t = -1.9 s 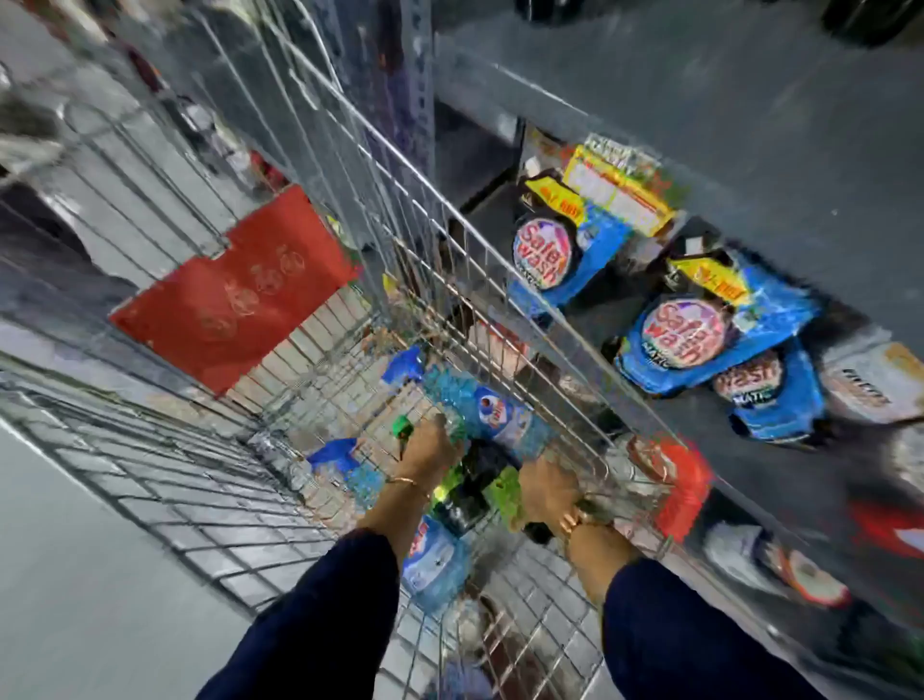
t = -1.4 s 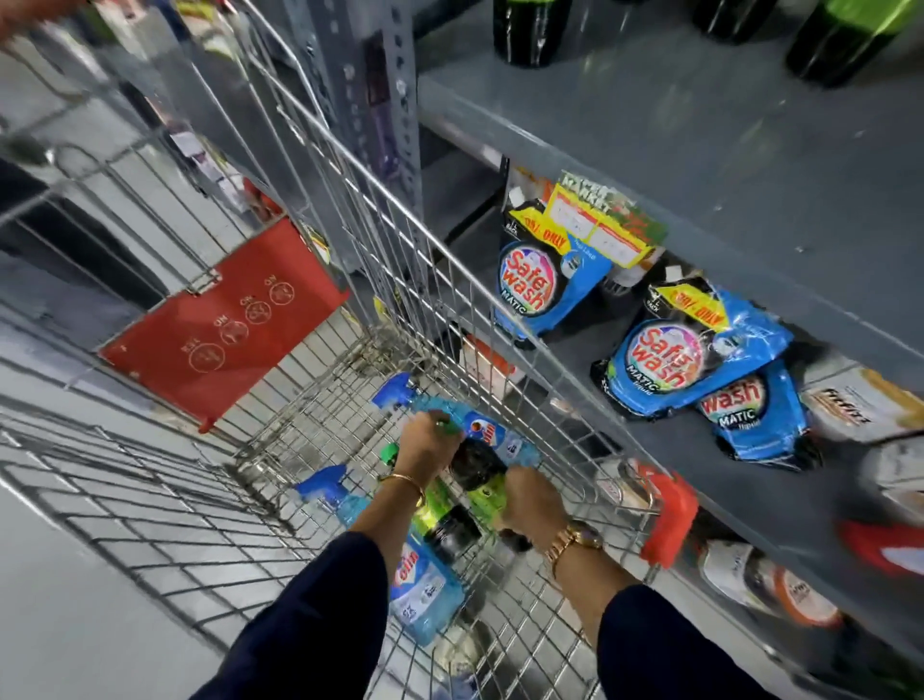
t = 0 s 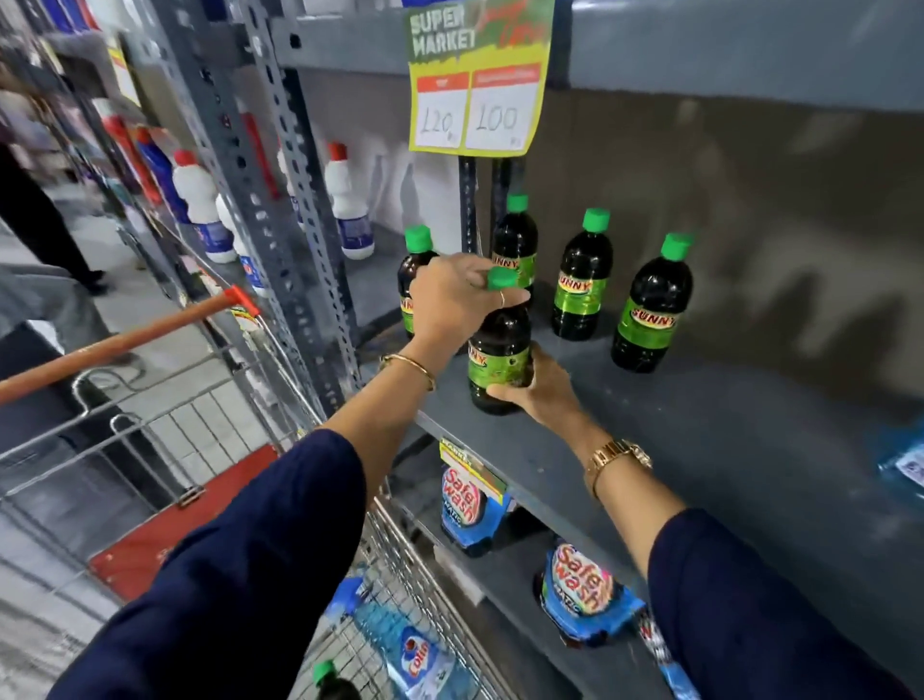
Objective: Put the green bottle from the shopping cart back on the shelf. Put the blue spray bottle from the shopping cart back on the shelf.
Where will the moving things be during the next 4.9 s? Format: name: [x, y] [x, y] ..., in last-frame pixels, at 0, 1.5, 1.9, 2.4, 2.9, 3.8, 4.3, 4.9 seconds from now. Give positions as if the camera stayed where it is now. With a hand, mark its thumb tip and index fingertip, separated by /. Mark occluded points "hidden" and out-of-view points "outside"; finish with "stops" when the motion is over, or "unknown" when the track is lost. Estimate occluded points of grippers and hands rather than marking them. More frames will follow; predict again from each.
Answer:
dark bottle with green cap and label: [335, 687] outside outside [333, 589] [511, 430] [608, 380] [601, 392] [601, 392]
left hand: [528, 290]/[501, 280] [340, 662]/[323, 685] [329, 659]/[319, 676] [331, 513]/[311, 528] [533, 363]/[474, 379] [639, 336]/[603, 324] [431, 436]/[423, 437] [345, 588]/[342, 617]
right hand: [490, 393]/[505, 353] outside outside [325, 644]/[350, 605] [489, 483]/[517, 443] [572, 437]/[630, 379] [469, 522]/[471, 505] [403, 690]/[423, 633]

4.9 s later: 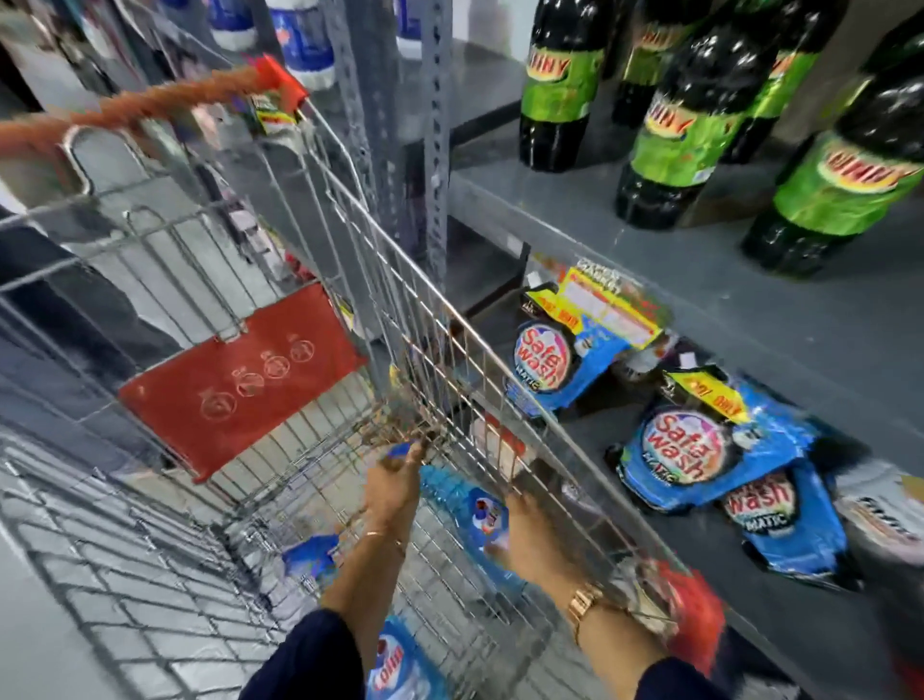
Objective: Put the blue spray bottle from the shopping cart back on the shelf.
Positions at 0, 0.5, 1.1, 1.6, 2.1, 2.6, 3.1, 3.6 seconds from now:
blue Colin spray bottle: [469, 509] [468, 513] [438, 486] [465, 315] outside outside outside outside
left hand: [418, 441]/[419, 469] [440, 476]/[440, 492] [400, 453]/[414, 466] [413, 214]/[409, 247] outside outside outside outside/[904, 204]
right hand: [486, 542]/[501, 492] [499, 561]/[507, 494] [477, 552]/[491, 472] [463, 451]/[559, 331] outside outside outside [912, 455]/outside

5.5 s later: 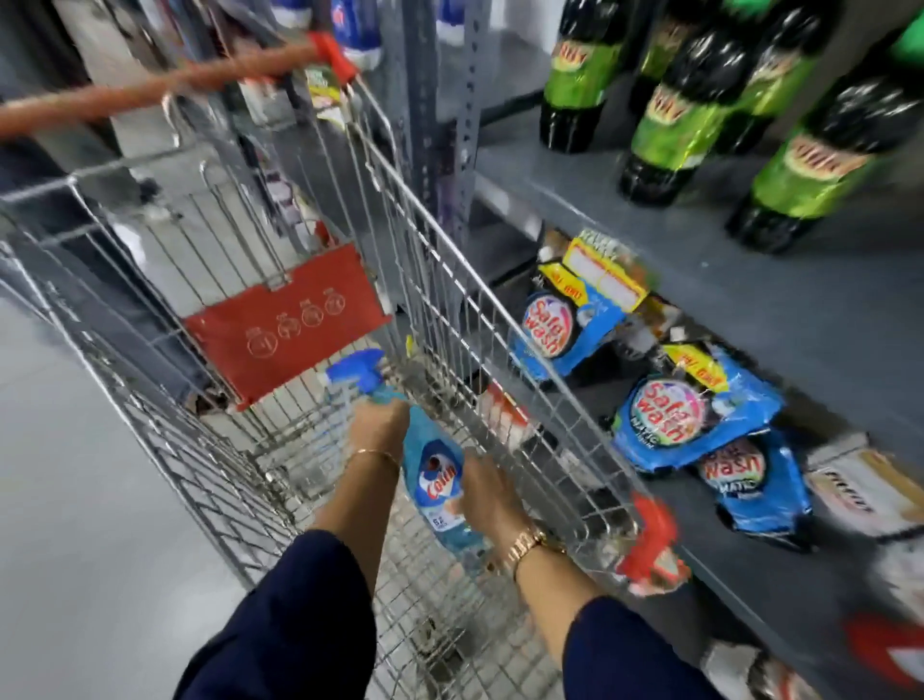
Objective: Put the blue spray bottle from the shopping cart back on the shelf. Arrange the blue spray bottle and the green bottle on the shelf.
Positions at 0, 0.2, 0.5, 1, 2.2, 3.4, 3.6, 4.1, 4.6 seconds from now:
blue Colin spray bottle: [429, 465] [499, 399] [830, 302] outside outside outside outside outside outside
left hand: [404, 401]/[394, 408] [482, 303]/[458, 319] [826, 148]/[728, 155] unknown
right hand: [457, 492]/[462, 458] [523, 407]/[520, 385] [702, 384]/[744, 316] outside outside outside outside outside outside

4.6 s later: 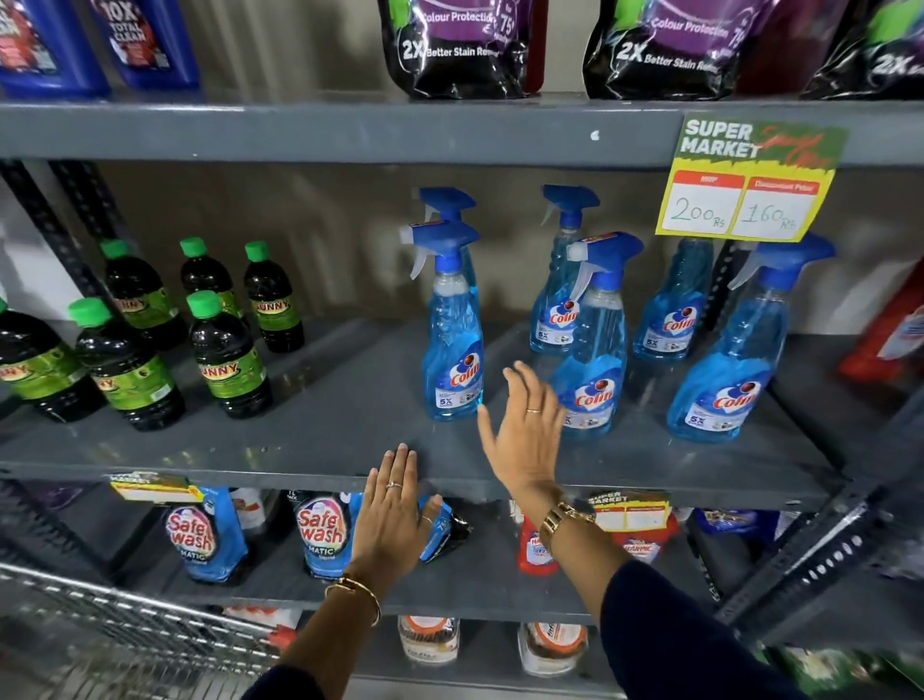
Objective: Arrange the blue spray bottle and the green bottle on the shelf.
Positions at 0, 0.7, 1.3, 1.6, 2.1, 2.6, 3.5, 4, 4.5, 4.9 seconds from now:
left hand: [433, 489]/[406, 444] [347, 472]/[322, 436] [345, 471]/[321, 439] [335, 474]/[312, 439] [249, 467]/[208, 441] [202, 458]/[162, 438] [206, 465]/[159, 442] [120, 476]/[81, 450] [127, 483]/[84, 445] [124, 482]/[82, 447]
right hand: [482, 408]/[511, 371] [414, 393]/[482, 365] [402, 399]/[478, 380] [409, 410]/[475, 388] [293, 432]/[314, 416] [214, 411]/[252, 375] [242, 405]/[270, 375] [152, 442]/[172, 414] [103, 414]/[177, 397] [115, 419]/[162, 395]

